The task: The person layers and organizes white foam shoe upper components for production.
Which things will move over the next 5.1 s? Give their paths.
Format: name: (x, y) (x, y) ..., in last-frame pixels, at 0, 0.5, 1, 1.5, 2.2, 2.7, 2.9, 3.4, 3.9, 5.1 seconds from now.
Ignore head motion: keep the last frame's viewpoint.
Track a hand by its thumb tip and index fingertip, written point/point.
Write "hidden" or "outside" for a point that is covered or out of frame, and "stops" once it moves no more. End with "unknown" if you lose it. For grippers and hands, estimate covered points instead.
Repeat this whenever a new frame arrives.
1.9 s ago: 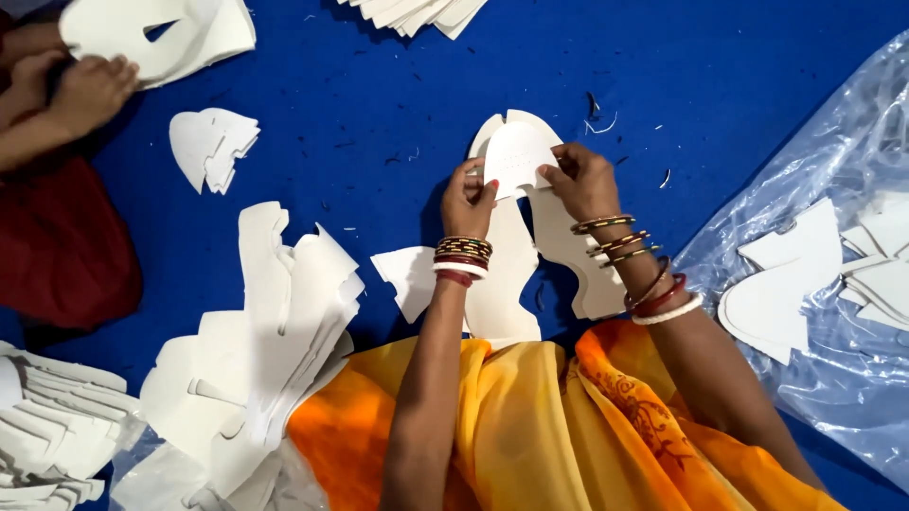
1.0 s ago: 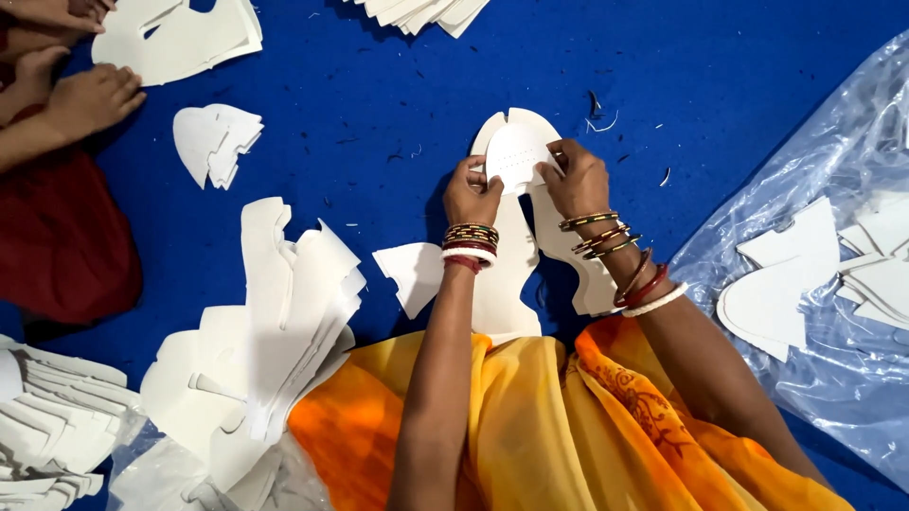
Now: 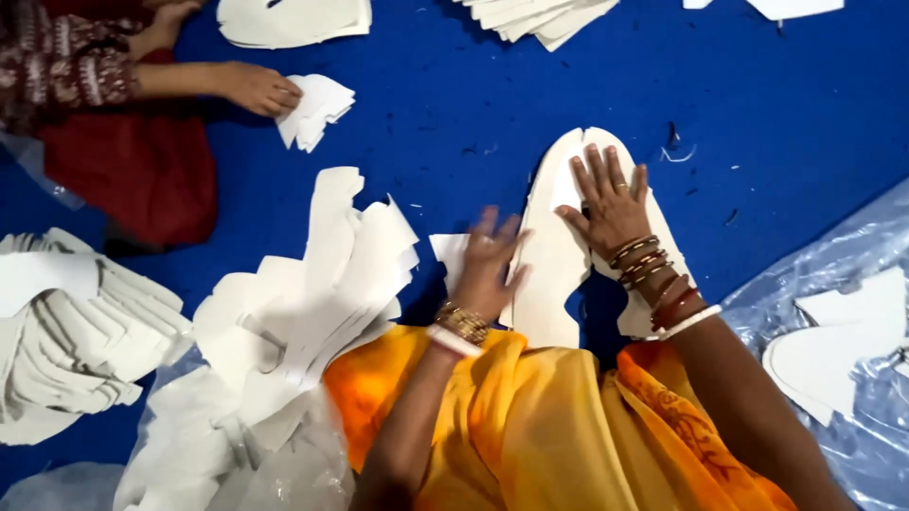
large U-shaped white foam shoe upper: (341, 270) (357, 269) (354, 307) (579, 298) (588, 215) (594, 219) (605, 228) stops
left hand: (521, 270)/(520, 229) (318, 274)/(318, 257) (341, 301)/(342, 295) (512, 316)/(497, 350) (537, 274)/(536, 256) (539, 263)/(537, 249) (548, 268)/(543, 249) (573, 307)/(565, 260) (578, 301)/(549, 247) (482, 256)/(472, 241)
right hand: (558, 210)/(574, 157) (562, 196)/(567, 154) (586, 203)/(576, 160) (766, 191)/(704, 173) (625, 242)/(655, 210) (623, 230)/(644, 195) (564, 236)/(572, 190) (724, 264)/(764, 231) (804, 412)/(859, 386) (530, 295)/(529, 278)

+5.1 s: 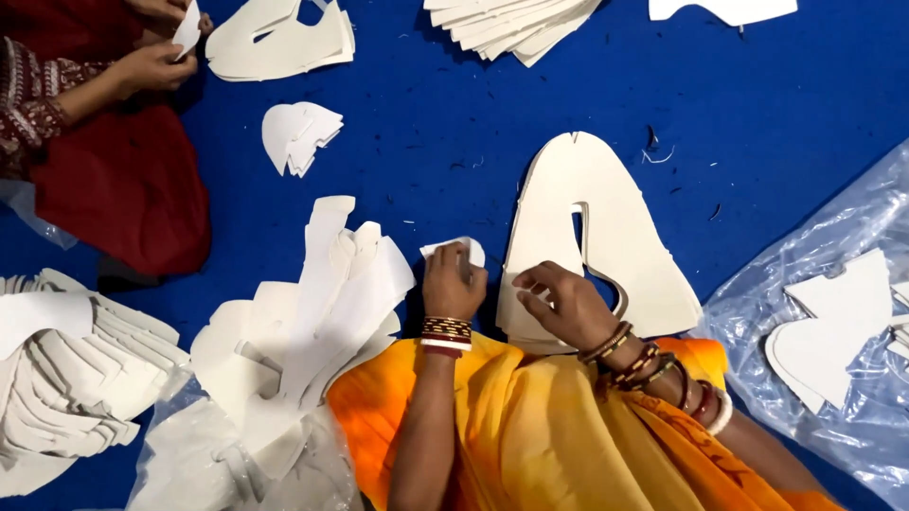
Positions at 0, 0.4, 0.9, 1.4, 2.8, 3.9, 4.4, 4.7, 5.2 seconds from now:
small white foam toe cap: hidden (498, 248) (586, 217) (592, 230) (602, 163) (595, 174) (594, 164) stops
small white foam toe cap: (454, 253) (478, 246) (449, 241) (457, 237) (467, 228) stops
left hand: (474, 263)/(463, 249) (459, 257)/(462, 247) (450, 264)/(443, 252) (494, 276)/(459, 258) (569, 200)/(556, 187) (568, 208)/(556, 171) (590, 242)/(593, 182) (598, 243)/(595, 195) (497, 255)/(478, 211)
right hand: (523, 296)/(521, 281) (484, 275)/(492, 243) (603, 231)/(602, 223) (594, 253)/(606, 228) (610, 196)/(622, 186) (612, 195)/(628, 183) (678, 141)/(693, 117) (557, 211)/(561, 168) (552, 218)/(558, 170)

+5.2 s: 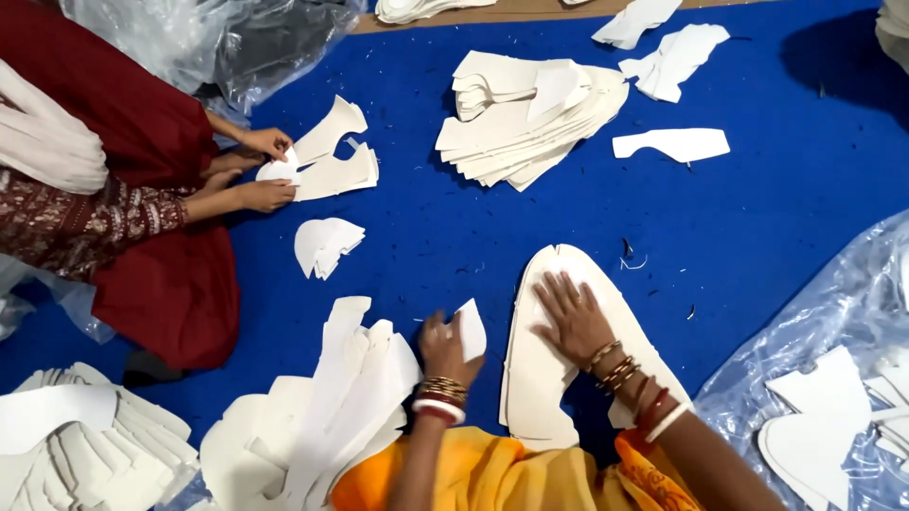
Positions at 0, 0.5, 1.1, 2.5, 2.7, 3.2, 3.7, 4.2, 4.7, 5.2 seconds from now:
small white foam toe cap: (467, 329) (467, 329) (467, 329) (467, 329) (467, 329) (442, 315) (448, 304) (540, 251) (548, 269) (549, 272)
large U-shaped white foam shoe upper: (362, 383) (353, 372) (343, 378) (549, 315) (551, 316) stops
left hand: (483, 352)/(464, 310) (391, 391)/(342, 356) (351, 390)/(315, 365) (520, 345)/(491, 301) (521, 340)/(504, 309) (468, 337)/(455, 310) (442, 329)/(442, 319) (519, 285)/(511, 265) (530, 295)/(523, 285) (534, 297)/(524, 289)
right hand: (532, 317)/(535, 273) (581, 334)/(583, 308) (569, 354)/(566, 335) (581, 313)/(598, 282) (581, 309)/(596, 274) (531, 326)/(530, 284) (594, 290)/(584, 271) (567, 272)/(568, 262) (570, 287)/(578, 272) (571, 290)/(581, 273)

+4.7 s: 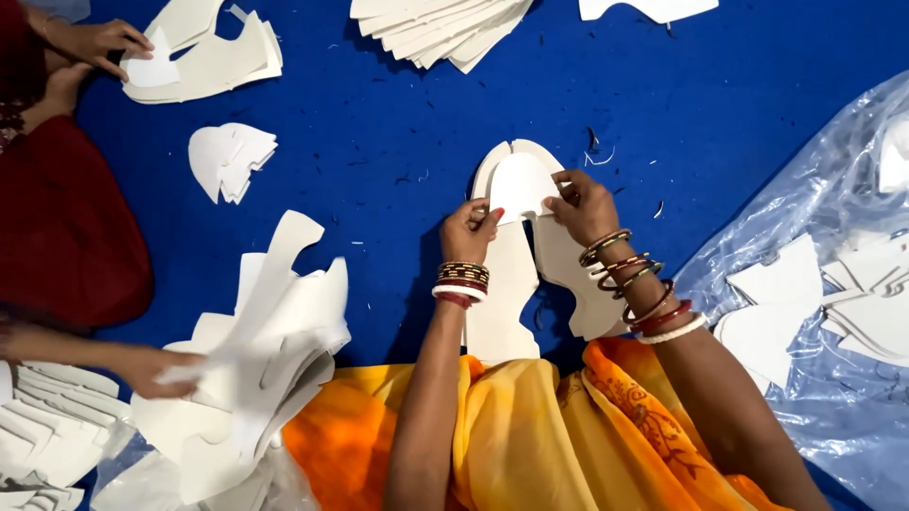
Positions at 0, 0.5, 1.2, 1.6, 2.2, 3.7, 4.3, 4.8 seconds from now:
large U-shaped white foam shoe upper: hidden hidden hidden (278, 341) (286, 336) (538, 240) (558, 239) (558, 239)
small white foam toe cap: (753, 341) (753, 341) (753, 341) (753, 341) (753, 341) (753, 341) (753, 341) (786, 344)
left hand: (501, 212)/(493, 201) (506, 214)/(494, 206) (510, 217)/(493, 209) (506, 216)/(478, 214) (288, 415)/(292, 387) (524, 251)/(516, 204) (581, 257)/(557, 195) (577, 249)/(584, 210)
right hand: (546, 200)/(554, 180) (548, 203)/(558, 182) (550, 208)/(559, 183) (506, 204)/(510, 154) (501, 220)/(508, 167) (560, 245)/(586, 198) (700, 322)/(720, 273) (774, 354)/(847, 326)

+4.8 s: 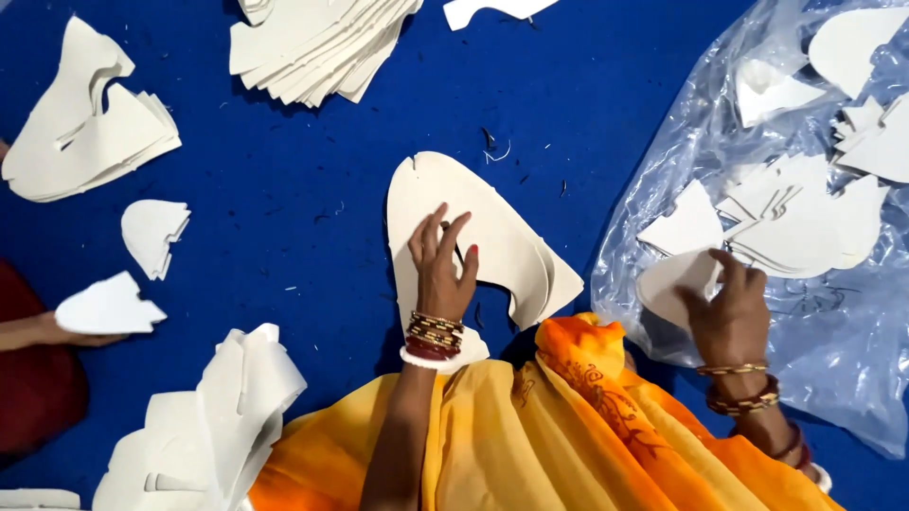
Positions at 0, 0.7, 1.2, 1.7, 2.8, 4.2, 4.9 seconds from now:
small white foam toe cap: (675, 284) (516, 274) (421, 255) (425, 258) (421, 208) (418, 216) (418, 216)
small white foam toe cap: hidden (545, 264) (663, 171) (629, 215) stops
large U-shaped white foam shoe upper: hidden hidden hidden hidden hidden (204, 438) (232, 413)
left hand: (475, 251)/(467, 214) (501, 272)/(509, 262) (393, 255)/(394, 239) (416, 245)/(401, 218) (414, 233)/(398, 217) (364, 311)/(359, 284) (234, 423)/(171, 423)
right hand: (669, 295)/(715, 254) (535, 299)/(523, 237) (677, 230)/(667, 203) (451, 292)/(446, 242) (444, 213)/(452, 194) (400, 246)/(386, 206) (489, 250)/(481, 235)

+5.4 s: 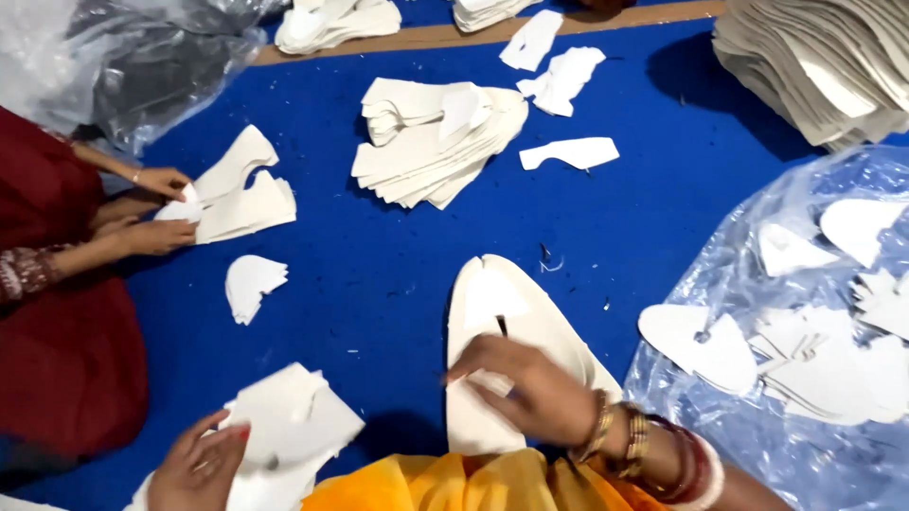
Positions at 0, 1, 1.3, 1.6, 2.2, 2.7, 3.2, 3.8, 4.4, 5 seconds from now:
small white foam toe cap: (675, 331) (675, 331) (675, 331) (675, 331) (675, 331) (658, 321) (622, 257) (476, 281) stops
large U-shaped white foam shoe upper: (284, 426) (383, 349) (452, 282) (479, 306) (494, 319) (493, 328) stops
curled white foam shoe upper: (305, 419) (353, 370) stops
left hand: (254, 435)/(228, 418) (367, 359)/(356, 329) (407, 367)/(395, 320) (447, 355)/(438, 335) (475, 363)/(466, 318) (527, 350)/(501, 302) (514, 343)/(493, 301) (461, 303)/(454, 301) stops
right hand: (471, 381)/(454, 373) (477, 390)/(467, 365) (519, 342)/(505, 325) (526, 326)/(527, 309) (538, 343)/(532, 322) (629, 334)/(642, 314) (628, 288)/(641, 267) (492, 289)/(495, 268) (492, 291)/(498, 270) (490, 292)/(494, 263)

